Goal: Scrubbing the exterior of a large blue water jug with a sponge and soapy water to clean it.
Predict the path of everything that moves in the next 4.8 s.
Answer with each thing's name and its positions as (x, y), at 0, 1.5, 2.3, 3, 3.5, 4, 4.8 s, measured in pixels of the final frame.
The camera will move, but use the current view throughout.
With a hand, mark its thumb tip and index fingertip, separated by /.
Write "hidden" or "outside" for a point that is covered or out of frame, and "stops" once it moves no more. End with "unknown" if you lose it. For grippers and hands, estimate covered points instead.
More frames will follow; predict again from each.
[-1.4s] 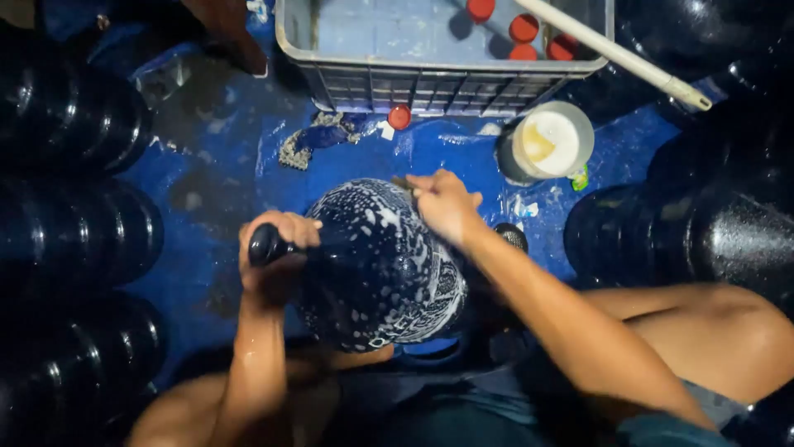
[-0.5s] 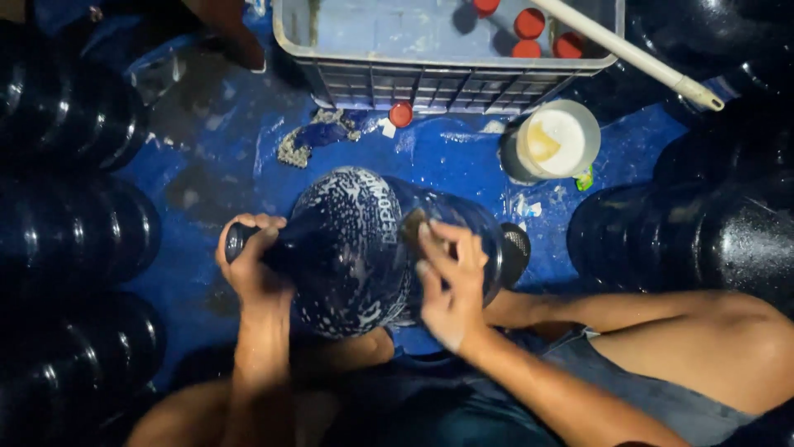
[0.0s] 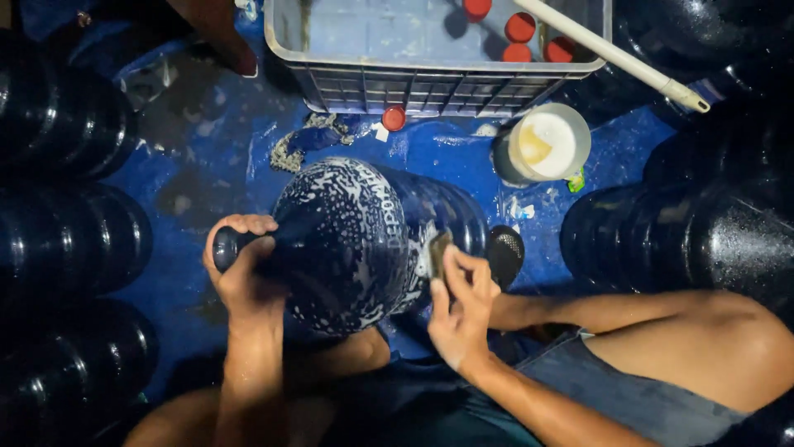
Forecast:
large blue water jug: (356, 243) (348, 255) (351, 241) (352, 249) (343, 255) (346, 259) (354, 263)
dark scrubbing sponge: (439, 252) (399, 258) (414, 242) (423, 213) (406, 227) (409, 261) (424, 217)
left hand: (276, 241)/(247, 230) (271, 223)/(238, 223) (288, 241)/(248, 229) (274, 215)/(242, 218) (278, 229)/(241, 225) (275, 231)/(238, 229) (292, 251)/(253, 239)
right hand: (436, 279)/(444, 251) (409, 286)/(406, 258) (420, 271)/(420, 238) (430, 241)/(432, 209) (406, 257)/(411, 220) (420, 287)/(416, 257) (434, 240)/(433, 208)

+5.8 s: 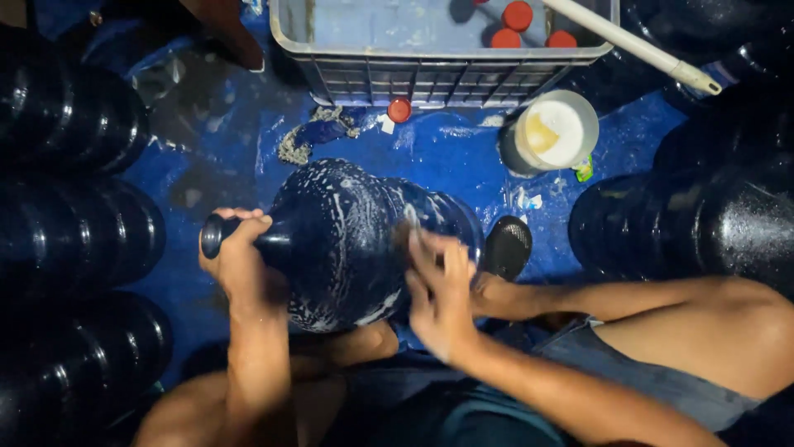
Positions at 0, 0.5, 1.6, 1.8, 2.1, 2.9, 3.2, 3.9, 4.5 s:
large blue water jug: (350, 245) (354, 247) (364, 245) (365, 243) (354, 229) (339, 242) (335, 244) (351, 247) (342, 256)
dark scrubbing sponge: (404, 235) (416, 237) (482, 143) (547, 136) (514, 145) (395, 174) (408, 228) (419, 183) (416, 216)
left hand: (277, 218)/(237, 212) (295, 229)/(251, 217) (302, 256)/(261, 234) (303, 260)/(268, 233) (254, 204)/(223, 206) (270, 214)/(237, 217) (259, 222)/(225, 225) (302, 239)/(263, 229) (268, 221)/(235, 223)
right hand: (409, 272)/(407, 237) (415, 267)/(421, 228) (497, 171)/(483, 142) (576, 128)/(570, 128) (567, 127)/(559, 131) (412, 184)/(399, 165) (417, 261)/(412, 225) (430, 196)/(426, 173) (423, 241)/(424, 207)

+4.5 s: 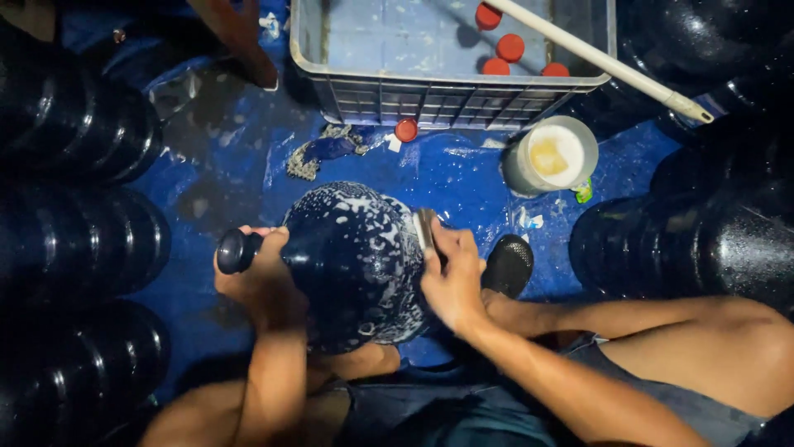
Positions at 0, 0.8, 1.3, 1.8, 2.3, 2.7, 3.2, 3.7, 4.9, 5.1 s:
large blue water jug: (354, 264) (359, 251) (344, 251) (348, 258) (355, 263) (353, 259) (352, 252) (353, 256) stops
dark scrubbing sponge: (426, 228) (433, 224) (406, 254) (434, 230) (410, 202) (427, 224) (425, 258) (417, 208) (407, 238) (432, 231)
left hand: (284, 228)/(252, 229) (291, 244)/(253, 225) (260, 214)/(228, 221) (266, 221)/(237, 223) (293, 213)/(249, 210) (282, 219)/(249, 209) (271, 222)/(234, 212) (288, 234)/(249, 224) (276, 218)/(240, 220) (276, 224)/(241, 225)
right hand: (431, 253)/(433, 221) (440, 247)/(442, 217) (423, 277)/(409, 260) (442, 251)/(442, 222) (422, 211)/(418, 196) (438, 253)/(434, 225) (435, 290)/(430, 262) (429, 231)/(426, 207) (422, 275)/(410, 242) (443, 258)/(438, 226)

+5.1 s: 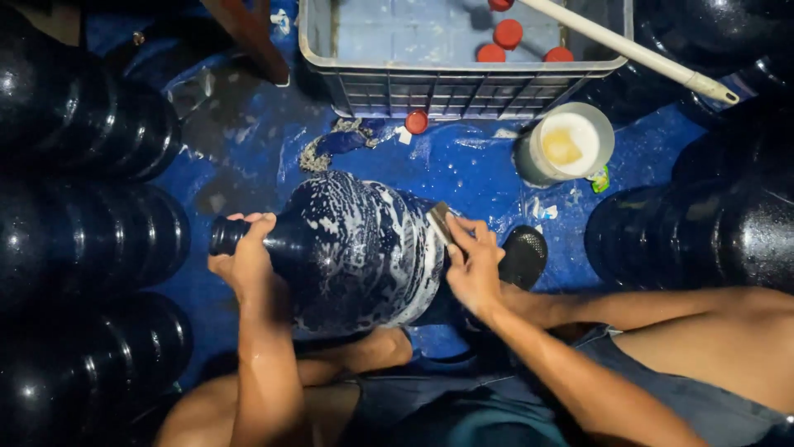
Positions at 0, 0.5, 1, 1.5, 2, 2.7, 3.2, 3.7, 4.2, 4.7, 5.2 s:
large blue water jug: (360, 252) (367, 242) (354, 249) (352, 245) (355, 245) (354, 236) (352, 237) (353, 236) (346, 239) (351, 243) (354, 229)
dark scrubbing sponge: (440, 222) (429, 192) (421, 219) (433, 250) (435, 242) (441, 229) (428, 237) (442, 207) (430, 222) (423, 222) (418, 182)
left hand: (285, 216)/(252, 218) (304, 223)/(264, 202) (278, 204)/(241, 213) (267, 202)/(231, 216) (283, 206)/(248, 205) (279, 216)/(246, 212) (279, 213)/(246, 202) (275, 197)/(220, 195) (264, 198)/(228, 216) (276, 198)/(247, 202) (296, 221)/(251, 207)
right hand: (451, 249)/(446, 218) (440, 210)/(437, 186) (422, 252)/(427, 215) (452, 281)/(437, 256) (425, 272)/(439, 235) (450, 253)/(450, 218) (432, 276)/(418, 253) (441, 230)/(450, 206) (437, 244)/(435, 220) (429, 249)/(432, 219) (427, 197)/(429, 177)

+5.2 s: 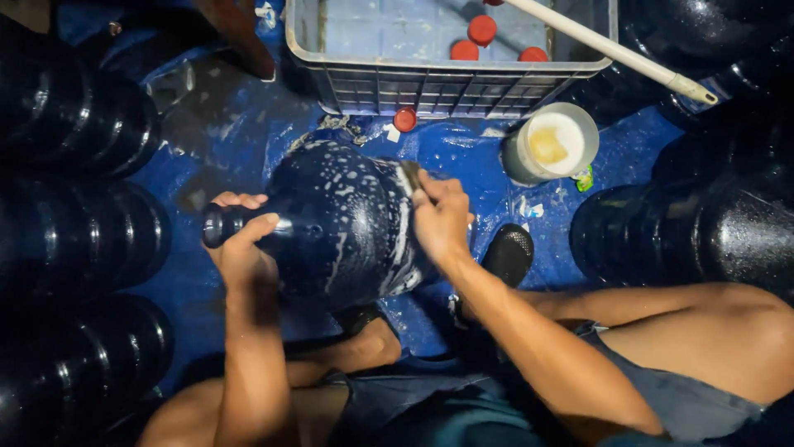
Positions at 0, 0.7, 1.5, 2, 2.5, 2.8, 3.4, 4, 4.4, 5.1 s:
large blue water jug: (345, 225) (341, 220) (335, 227) (334, 234) (329, 238) (332, 238) (329, 242) (335, 244) (334, 246) (327, 254)
dark scrubbing sponge: (409, 178) (432, 222) (416, 216) (415, 190) (410, 195) (420, 221) (410, 206) (396, 188) (394, 191) (403, 280)
left hand: (285, 217)/(238, 203) (267, 214)/(223, 209) (245, 210)/(209, 203) (257, 198)/(215, 202) (240, 193)/(207, 204) (260, 192)/(222, 193) (258, 202)/(220, 207) (264, 199)/(230, 200) (265, 200)/(233, 199) (236, 197)/(191, 237)
right hand: (418, 194)/(420, 173) (441, 244)/(435, 223) (435, 241)/(429, 207) (433, 217)/(419, 185) (431, 215)/(412, 187) (443, 252)/(422, 217) (415, 224)/(417, 199) (407, 212)/(406, 186) (404, 212)/(405, 189) (431, 303)/(405, 279)

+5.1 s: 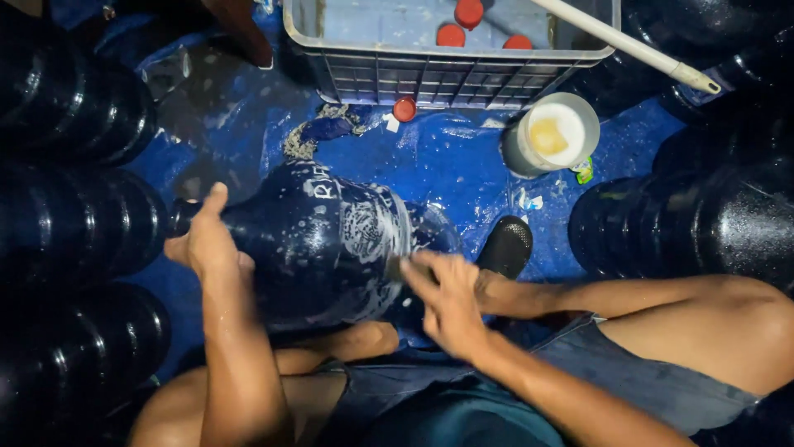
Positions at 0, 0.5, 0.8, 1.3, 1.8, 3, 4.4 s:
large blue water jug: (323, 242) (324, 246) (334, 250) (341, 249) (332, 249) (333, 249) (335, 243)
dark scrubbing sponge: (398, 268) (414, 213) (410, 199) (414, 201) (411, 223) (432, 227) (430, 230)
left hand: (230, 183)/(185, 223) (237, 187)/(200, 193) (247, 194)/(219, 193) (261, 210)/(227, 197) (257, 199)/(223, 199) (249, 204)/(222, 196) (238, 210)/(205, 226)
right hand: (426, 292)/(400, 267) (433, 236)/(417, 209) (430, 215)/(410, 188) (446, 227)/(415, 197) (442, 261)/(414, 224) (444, 247)/(440, 222) (433, 260)/(437, 226)

